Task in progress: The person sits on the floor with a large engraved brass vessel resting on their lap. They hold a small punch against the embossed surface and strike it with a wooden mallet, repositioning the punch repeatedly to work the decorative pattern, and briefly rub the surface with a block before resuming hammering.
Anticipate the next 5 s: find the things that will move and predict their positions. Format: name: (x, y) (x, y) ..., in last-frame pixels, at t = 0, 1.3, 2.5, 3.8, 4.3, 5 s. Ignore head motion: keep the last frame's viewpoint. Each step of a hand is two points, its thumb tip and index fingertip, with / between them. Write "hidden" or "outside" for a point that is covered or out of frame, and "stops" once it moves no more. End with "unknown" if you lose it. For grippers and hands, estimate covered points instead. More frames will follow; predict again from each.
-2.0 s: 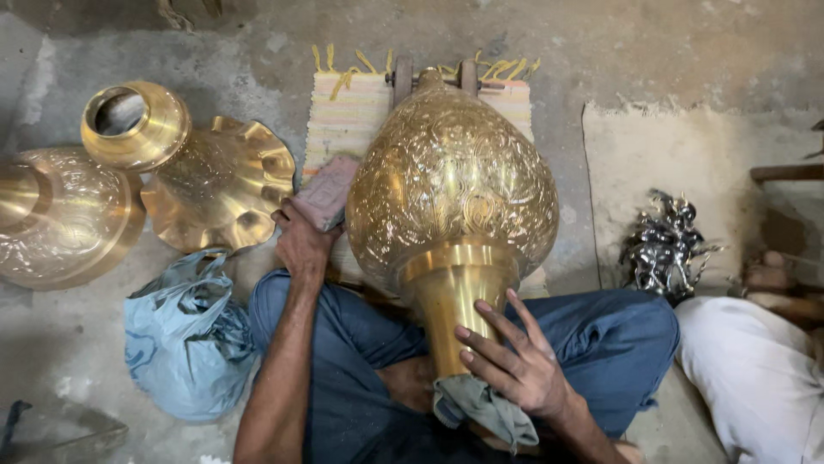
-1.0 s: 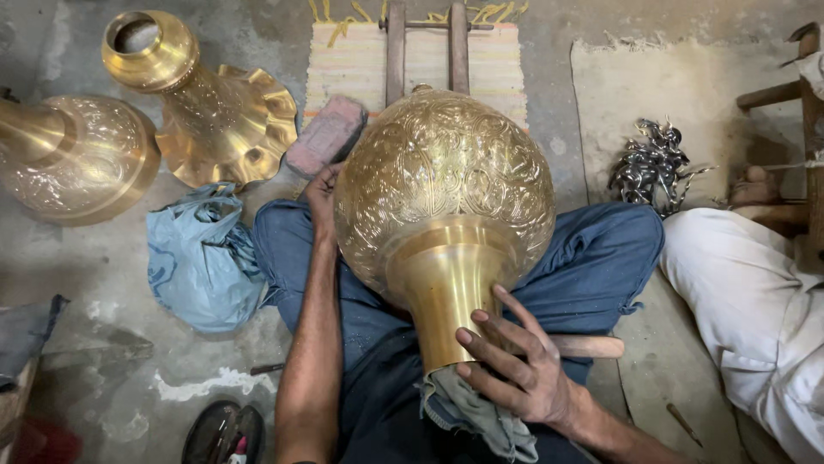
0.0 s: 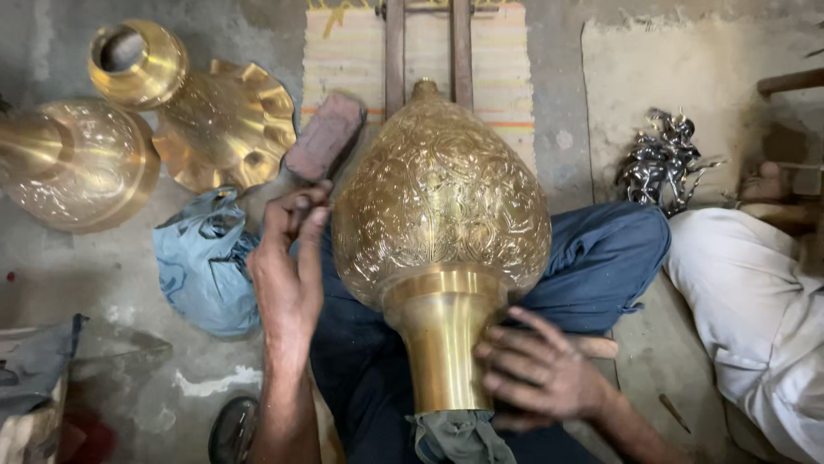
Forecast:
wooden mallet stick: (592, 347) (537, 161) (548, 76) (544, 131) (548, 134) (548, 143)
small dark metal punch: hidden (451, 170) (456, 178) (460, 187) stops
left hand: (318, 217)/(310, 199) (457, 196)/(449, 163) (463, 205)/(453, 171) (465, 205)/(450, 187) (465, 209)/(449, 187) (464, 212)/(450, 184)
right hand: (495, 398)/(495, 370) (550, 198)/(539, 128) (545, 120)/(550, 82) (563, 143)/(560, 99) (559, 145)/(564, 109) (563, 159)/(566, 126)

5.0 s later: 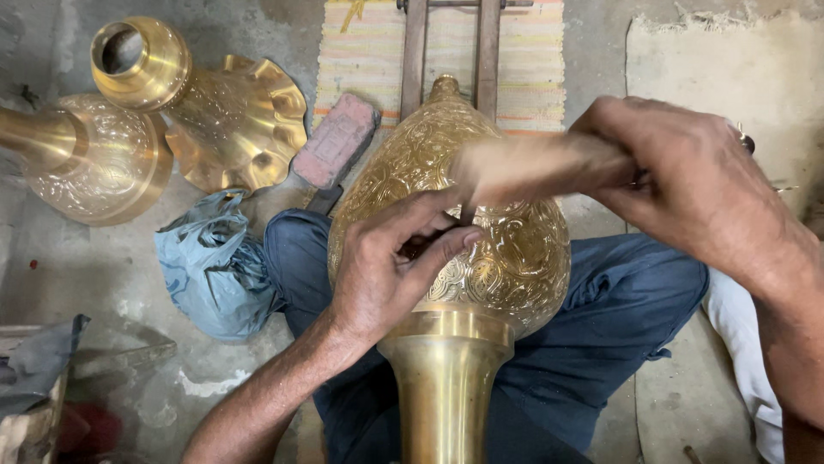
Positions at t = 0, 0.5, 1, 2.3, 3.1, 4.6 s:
wooden mallet stick: (577, 164) (588, 144) (586, 143) (613, 112) (579, 167) (602, 123)
left hand: (472, 241)/(458, 209) (470, 243)/(461, 203) (469, 245)/(456, 218) (469, 237)/(461, 201) (471, 233)/(461, 192) (472, 234)/(463, 202)

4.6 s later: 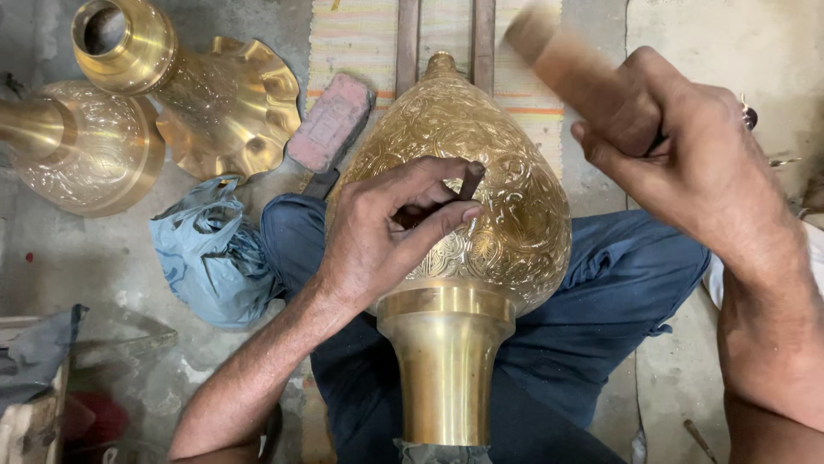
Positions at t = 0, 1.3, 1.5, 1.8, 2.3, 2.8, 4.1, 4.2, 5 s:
wooden mallet stick: (603, 93) (589, 120) (578, 142) (606, 93) (613, 96) (579, 131) (576, 143) (598, 96) (576, 148)
left hand: (471, 211)/(461, 179) (471, 213)/(469, 168) (472, 212)/(465, 176) (472, 215)/(461, 185) (471, 210)/(468, 171) (469, 210)/(466, 173) (468, 208)/(468, 170) (468, 207)/(468, 168) (460, 198)/(456, 157)
right hand: (594, 152)/(603, 125) (586, 151)/(616, 127) (582, 157)/(598, 123) (585, 160)/(596, 127) (588, 148)/(615, 142) (594, 160)/(607, 129) (588, 161)/(598, 123) (591, 166)/(601, 125) (586, 162)/(601, 137)

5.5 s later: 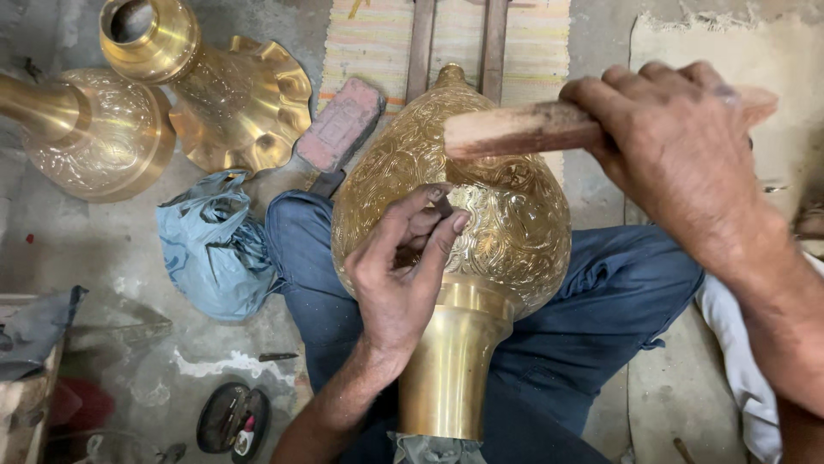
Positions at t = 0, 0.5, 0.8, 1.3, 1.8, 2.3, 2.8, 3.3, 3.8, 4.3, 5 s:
wooden mallet stick: (586, 124) (557, 82) (548, 115) (557, 128) (555, 102) (545, 142) (557, 152) (554, 125) (552, 125) (552, 143) (556, 132)
left hand: (458, 224)/(435, 193) (455, 216)/(434, 185) (455, 217)/(434, 189) (459, 219)/(437, 203) (456, 221)/(438, 197) (459, 229)/(439, 212) (458, 229)/(437, 217) (454, 226)/(430, 196) (456, 224)/(430, 197) (458, 224)/(434, 208) (454, 225)/(435, 207)
right hand: (583, 136)/(583, 101) (571, 117)/(578, 60) (574, 121)/(576, 69) (586, 134)/(583, 83) (586, 136)/(587, 82) (581, 154)/(584, 101) (594, 156)/(594, 103) (581, 146)/(592, 91) (589, 135)/(583, 73) (594, 146)/(597, 92) (592, 149)/(570, 82)

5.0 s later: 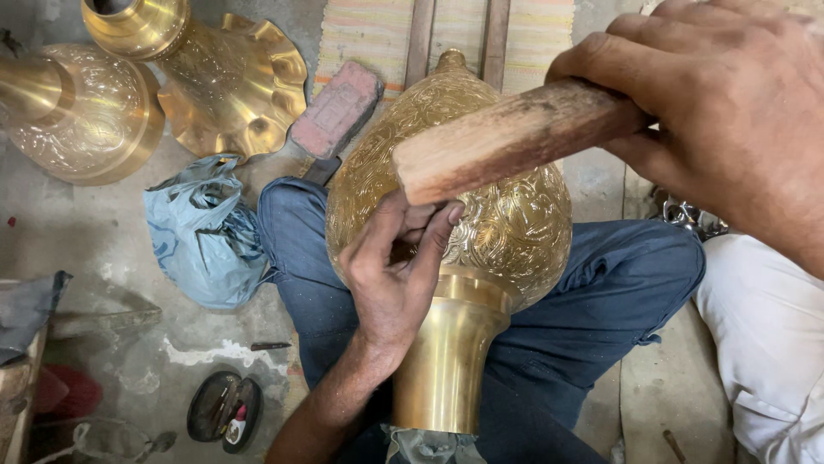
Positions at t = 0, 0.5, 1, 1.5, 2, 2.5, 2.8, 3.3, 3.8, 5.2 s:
wooden mallet stick: (560, 121) (557, 103) (561, 109) (553, 137) (560, 138) (557, 134) (554, 135) (561, 115) (564, 108) (560, 150)
small dark metal punch: (443, 199) (441, 195) (445, 204) (448, 210) (451, 214) (447, 209) (446, 208) (445, 206) (447, 210) hidden
right hand: (596, 140)/(577, 68) (588, 124)/(594, 74) (594, 139)/(605, 81) (604, 137)/(603, 76) (606, 142)/(603, 85) (603, 137)/(601, 71) (602, 136)/(597, 83) (600, 133)/(603, 77) (603, 148)/(610, 95) (610, 152)/(600, 91)

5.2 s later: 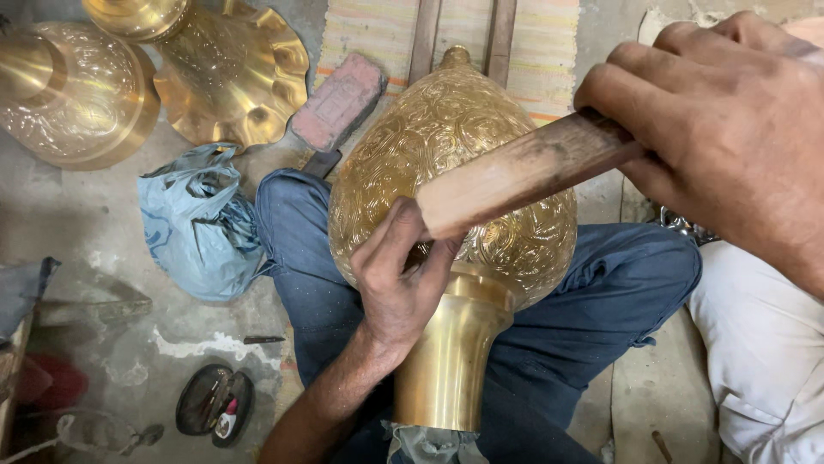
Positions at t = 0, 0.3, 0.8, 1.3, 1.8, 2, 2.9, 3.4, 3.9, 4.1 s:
wooden mallet stick: (566, 151) (563, 132) (562, 148) (562, 149) (563, 147) (563, 150) (566, 151) (566, 154) (618, 147) (606, 166)
small dark metal punch: hidden (454, 208) hidden hidden hidden hidden hidden hidden (369, 198) (449, 206)
left hand: (461, 223)/(445, 196) (463, 220)/(446, 198) (459, 221)/(438, 202) (461, 225)/(441, 212) (460, 223)/(441, 205) (459, 223)/(438, 212) (463, 226)/(441, 208) (457, 233)/(441, 214) (395, 209)/(367, 173) (449, 221)/(440, 186)
right hand: (616, 155)/(610, 93) (606, 146)/(603, 88) (609, 153)/(611, 94) (619, 158)/(604, 95) (621, 154)/(612, 94) (614, 160)/(613, 98) (617, 156)/(614, 96) (627, 161)/(612, 104) (627, 159)/(644, 123) (594, 184)/(621, 153)

